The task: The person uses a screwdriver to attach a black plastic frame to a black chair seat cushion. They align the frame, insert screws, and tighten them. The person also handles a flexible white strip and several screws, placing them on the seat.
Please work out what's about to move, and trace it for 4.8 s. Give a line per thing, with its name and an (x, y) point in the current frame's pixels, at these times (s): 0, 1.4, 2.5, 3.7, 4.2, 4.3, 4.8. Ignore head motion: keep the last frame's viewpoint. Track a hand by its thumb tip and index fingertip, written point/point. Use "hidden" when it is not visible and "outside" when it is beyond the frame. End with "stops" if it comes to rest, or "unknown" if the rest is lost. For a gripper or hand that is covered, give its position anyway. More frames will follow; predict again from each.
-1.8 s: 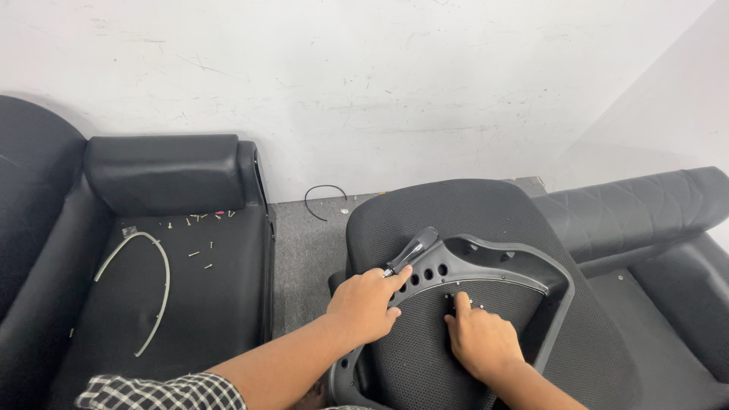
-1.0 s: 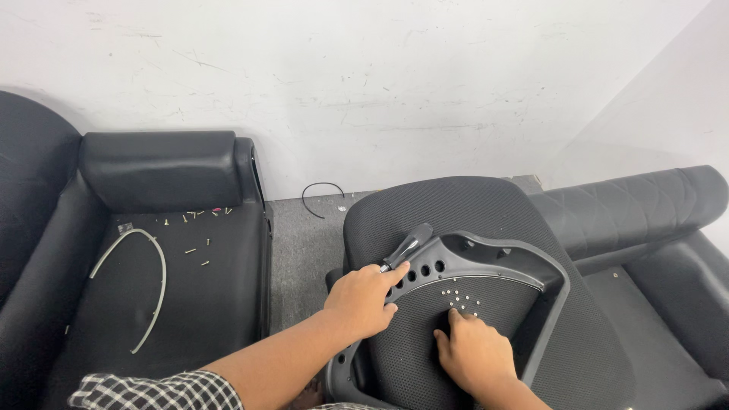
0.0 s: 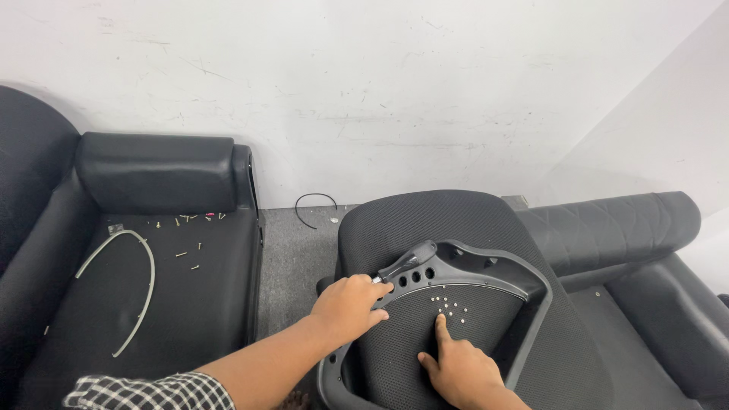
black plastic armrest frame with holes: (426, 269) (425, 273) (431, 277) (437, 282) stops
black-handled screwdriver: (390, 272) (416, 366) (419, 378) (440, 365) stops
left hand: (385, 316)/(389, 287) (435, 351)/(399, 351) (414, 294)/(413, 314) (376, 386)/(356, 313) (359, 371)/(332, 316) (359, 370)/(332, 317) (355, 376)/(332, 323)
right hand: (421, 358)/(444, 315) (407, 370)/(422, 366) (408, 387)/(428, 396) (455, 391)/(463, 379) stops

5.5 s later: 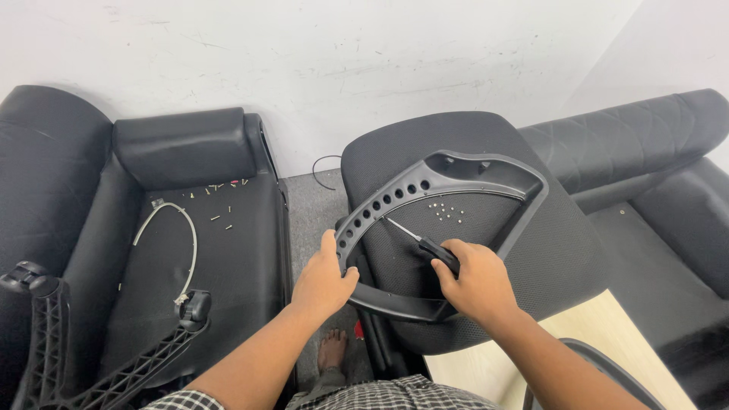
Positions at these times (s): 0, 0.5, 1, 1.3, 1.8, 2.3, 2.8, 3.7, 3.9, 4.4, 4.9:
black plastic armrest frame with holes: (418, 179) (417, 180) (417, 180) (417, 184) (429, 179) (431, 184) (435, 189) (446, 178) (446, 174) (449, 160) (439, 162)
black-handled screwdriver: (425, 244) (424, 242) (420, 242) (423, 245) (410, 233) (394, 225) (389, 221) (406, 202) (406, 197) (423, 176) (447, 210)
curved white strip: hidden hidden (393, 208) (393, 211) (400, 198) (396, 196) (400, 199) (412, 190) (416, 184) (366, 194) (306, 167)
left hand: (351, 270)/(328, 233) (353, 271)/(328, 233) (352, 254)/(335, 245) (336, 221)/(353, 243) (350, 201)/(347, 229) (350, 190)/(342, 217) (350, 203)/(361, 224) (353, 188)/(377, 212) (352, 189)/(377, 211) (349, 199)/(342, 213) (293, 200)/(299, 219)
right hand: (435, 261)/(443, 251) (434, 261)/(442, 250) (429, 258)/(433, 243) (433, 262)/(438, 247) (419, 247)/(415, 256) (383, 237)/(377, 239) (384, 216)/(369, 222) (398, 195)/(382, 197) (399, 186)/(385, 191) (400, 151)/(401, 173) (407, 235)/(434, 235)

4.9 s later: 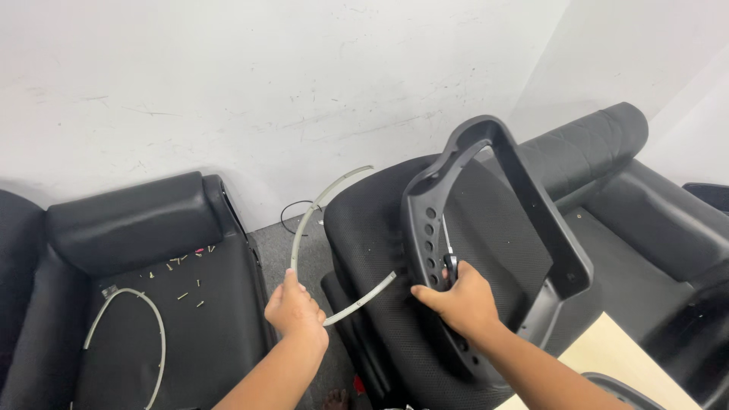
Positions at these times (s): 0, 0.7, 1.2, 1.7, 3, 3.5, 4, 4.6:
black plastic armrest frame with holes: (426, 205) (417, 245) stops
black-handled screwdriver: (451, 260) (491, 280) (461, 288) (470, 294) (272, 250) (224, 235) (251, 235) (363, 236)
curved white strip: (298, 233) (294, 214) (302, 237) (316, 239) (181, 267) (84, 315) (113, 343) (113, 343)
left hand: (289, 271)/(299, 291) (302, 280)/(308, 313) (306, 313)/(306, 351) (321, 308)/(321, 341) (177, 311)/(183, 305) (94, 332)/(84, 339) (136, 296)/(133, 300) (248, 258)/(255, 267)
right hand: (417, 292)/(441, 286) (481, 296)/(486, 310) (449, 300)/(441, 313) (452, 315)/(452, 323) (263, 266)/(266, 273) (214, 248)/(217, 256) (241, 247)/(241, 254) (355, 250)/(352, 255)

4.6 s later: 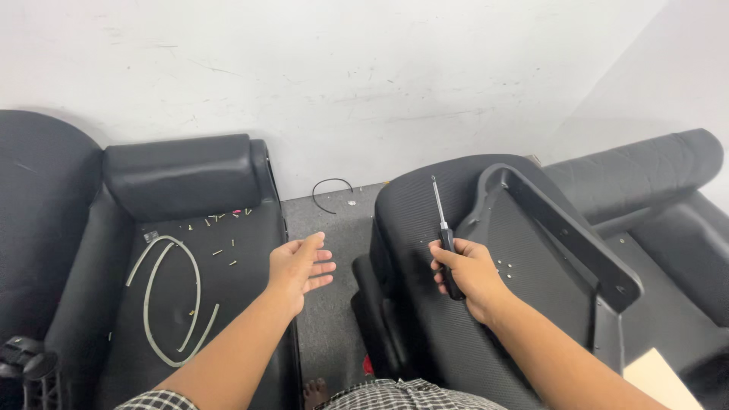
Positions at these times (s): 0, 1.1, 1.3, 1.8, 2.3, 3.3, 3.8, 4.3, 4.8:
black plastic armrest frame with holes: (465, 243) (465, 243) (465, 243) (465, 243) (465, 243) (482, 257) (483, 263) (485, 265) (494, 265)
black-handled screwdriver: (445, 236) (568, 303) (565, 300) (549, 298) (540, 302) (533, 317) (534, 328) (533, 331) (546, 334)
left hand: (321, 237)/(322, 246) (508, 341)/(488, 325) (505, 360)/(488, 328) (504, 396)/(497, 348) outside/(503, 343) (498, 406)/(491, 342) outside/(497, 349) outside/(485, 344) (513, 326)/(505, 342)
right hand: (434, 248)/(430, 252) (552, 314)/(548, 327) (550, 307)/(545, 320) (537, 310)/(536, 322) (532, 316)/(537, 328) (523, 330)/(520, 348) (529, 345)/(527, 361) (530, 348)/(523, 363) (537, 392)/(529, 363)

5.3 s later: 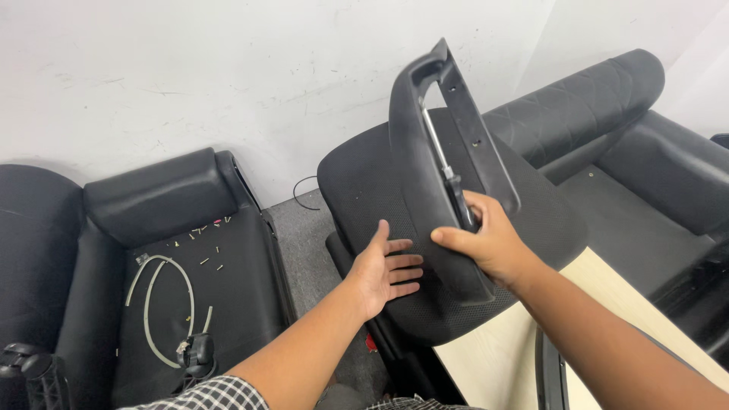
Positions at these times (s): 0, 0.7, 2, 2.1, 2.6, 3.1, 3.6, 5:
black plastic armrest frame with holes: (413, 142) (438, 139) (509, 187) (504, 190) (504, 189) stops
black-handled screwdriver: (451, 182) (471, 159) (527, 246) (525, 245) (479, 218) (426, 236) (429, 239) (412, 230)
left hand: (383, 223)/(410, 244) (427, 251)/(443, 263) (401, 238)/(388, 229) (397, 242)/(385, 234) (414, 260)/(408, 263) (410, 261)/(405, 265) (405, 262)/(405, 262) (392, 250)/(393, 244)
right hand: (434, 234)/(433, 217) (469, 187)/(428, 187) (511, 242)/(497, 263) (509, 242)/(501, 263) (472, 241)/(479, 242) (433, 254)/(442, 243) (442, 262)/(447, 245) (416, 252)/(412, 225)

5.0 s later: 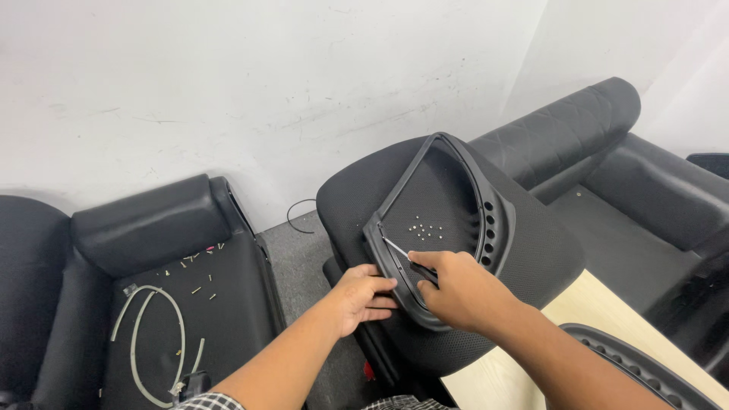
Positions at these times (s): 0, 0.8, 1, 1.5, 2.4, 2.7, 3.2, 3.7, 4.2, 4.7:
black-handled screwdriver: (415, 262) (406, 259) (406, 263) (411, 267) (402, 275) (399, 275) (407, 263) (392, 269) (384, 260) (393, 265)
left hand: (394, 280)/(394, 274) (395, 275)/(397, 272) (393, 277)/(396, 272) (390, 275)/(389, 271) (386, 250)/(375, 260) (389, 251)/(367, 259) (384, 243)/(359, 253) (381, 244)/(367, 252) (375, 227)/(377, 241) (376, 238)/(381, 248)
right hand: (420, 285)/(415, 257) (417, 279)/(404, 256) (412, 283)/(404, 260) (422, 287)/(408, 257) (410, 309)/(408, 287) (418, 313)/(407, 278) (414, 274)/(405, 253) (400, 302)/(399, 279) (415, 317)/(396, 272) (412, 314)/(405, 272)

